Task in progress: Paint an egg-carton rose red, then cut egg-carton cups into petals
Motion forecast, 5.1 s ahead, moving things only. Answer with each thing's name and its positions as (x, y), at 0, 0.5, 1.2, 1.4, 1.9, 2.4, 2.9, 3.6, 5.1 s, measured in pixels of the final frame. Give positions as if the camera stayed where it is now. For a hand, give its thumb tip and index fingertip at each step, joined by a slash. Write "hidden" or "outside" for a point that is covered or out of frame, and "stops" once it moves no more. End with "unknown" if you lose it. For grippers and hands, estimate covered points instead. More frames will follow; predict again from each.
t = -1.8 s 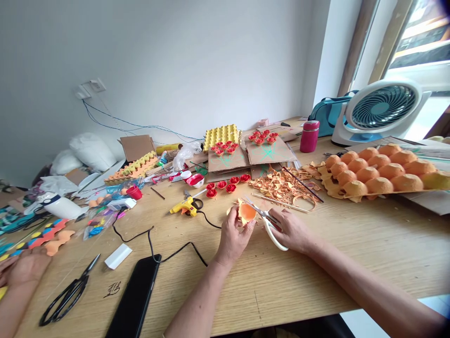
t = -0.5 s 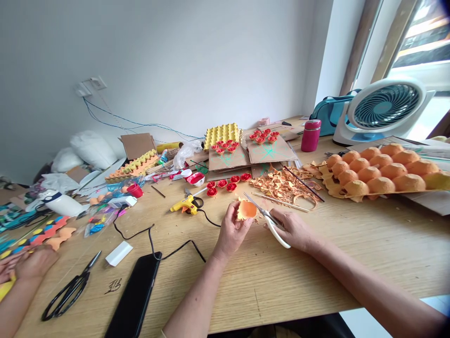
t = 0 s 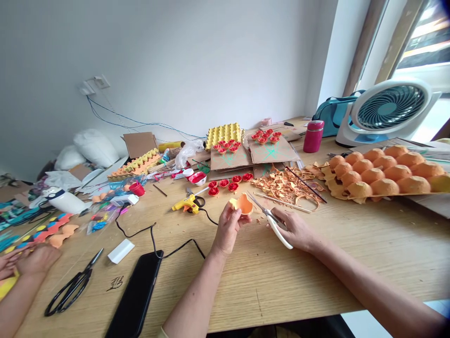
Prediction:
orange egg-carton cup: (244, 205) (252, 213) (252, 213) (251, 212) (251, 209) (255, 213) (252, 209) (247, 205) (247, 210)
left hand: (241, 209)/(241, 209) (250, 213)/(252, 211) (249, 213)/(253, 210) (245, 211)/(251, 208) (253, 216)/(248, 208) (256, 220)/(252, 210) (256, 218)/(250, 203) (247, 212)/(244, 201) (242, 208)/(245, 205)

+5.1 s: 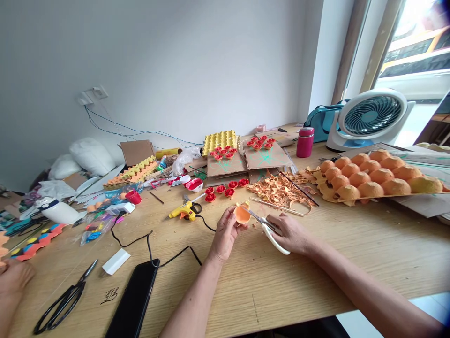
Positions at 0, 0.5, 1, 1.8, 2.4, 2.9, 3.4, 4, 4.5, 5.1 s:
orange egg-carton cup: (242, 215) (247, 219) (244, 217) (249, 221) (245, 220) (249, 220) stops
left hand: (237, 214)/(240, 211) (242, 217)/(246, 212) (239, 215)/(243, 211) (243, 218)/(246, 215) (239, 214)/(243, 211) (255, 228)/(246, 215) (254, 228)/(248, 216) (250, 223)/(248, 211) stops

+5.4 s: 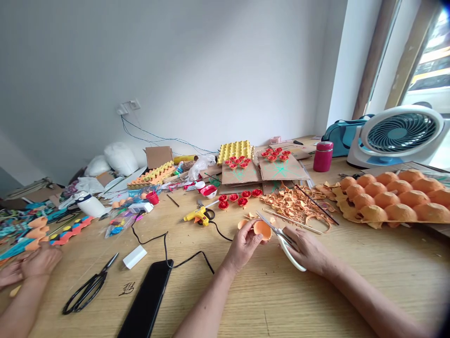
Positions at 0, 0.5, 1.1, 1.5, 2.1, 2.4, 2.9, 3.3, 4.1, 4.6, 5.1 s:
white-handled scissors: (280, 236) (280, 235) (284, 232) (285, 227) (286, 229) (287, 228) (284, 233) (279, 237) (286, 227) (279, 231) (284, 224)
orange egg-carton cup: (262, 230) (261, 228) (267, 233) (273, 240) (274, 240) (273, 238) (263, 230) (258, 226) (235, 215) (230, 215) (250, 222)
left hand: (265, 233)/(264, 222) (264, 232)/(262, 221) (270, 238)/(269, 224) (277, 247)/(277, 230) (277, 247)/(278, 231) (274, 244)/(275, 230) (267, 236)/(265, 223) (262, 231)/(260, 220) (241, 219)/(237, 209) (238, 217)/(233, 210) (257, 228)/(253, 220)
right hand: (280, 242)/(288, 247) (279, 240)/(288, 245) (278, 236)/(284, 242) (276, 238)/(277, 237) (276, 236)/(279, 237) (277, 234)/(279, 236) (277, 239)/(283, 243) (279, 244)/(282, 245) (283, 232)/(290, 236) (281, 238)/(286, 238) (286, 230)/(290, 231)

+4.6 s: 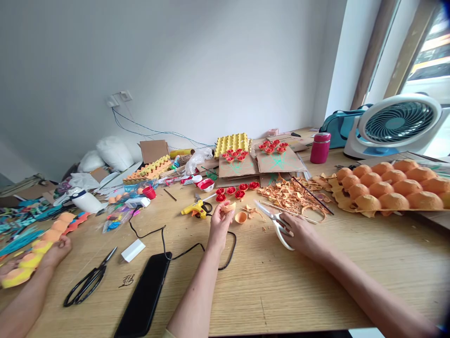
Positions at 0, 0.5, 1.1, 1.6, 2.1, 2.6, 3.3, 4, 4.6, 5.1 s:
white-handled scissors: (276, 223) (280, 215) (274, 228) (275, 227) (272, 229) (273, 229) (274, 231) stops
orange egg-carton cup: (227, 207) (247, 214) (249, 217) (249, 217) (253, 219) stops
left hand: (235, 210)/(229, 203) (253, 219)/(250, 212) (258, 224)/(255, 215) (251, 219)/(251, 223) (250, 217)/(257, 225) (253, 218)/(266, 221) (253, 222)/(263, 219) (251, 221)/(263, 217) (254, 223)/(261, 214) (253, 222)/(258, 211)
right hand: (278, 229)/(283, 229) (282, 221)/(286, 222) (276, 234)/(279, 234) (276, 232)/(280, 235) (276, 236)/(278, 236) (274, 237)/(276, 234) (276, 241)/(281, 239) (274, 241)/(283, 243) (275, 241)/(282, 240) (275, 241)/(283, 244)

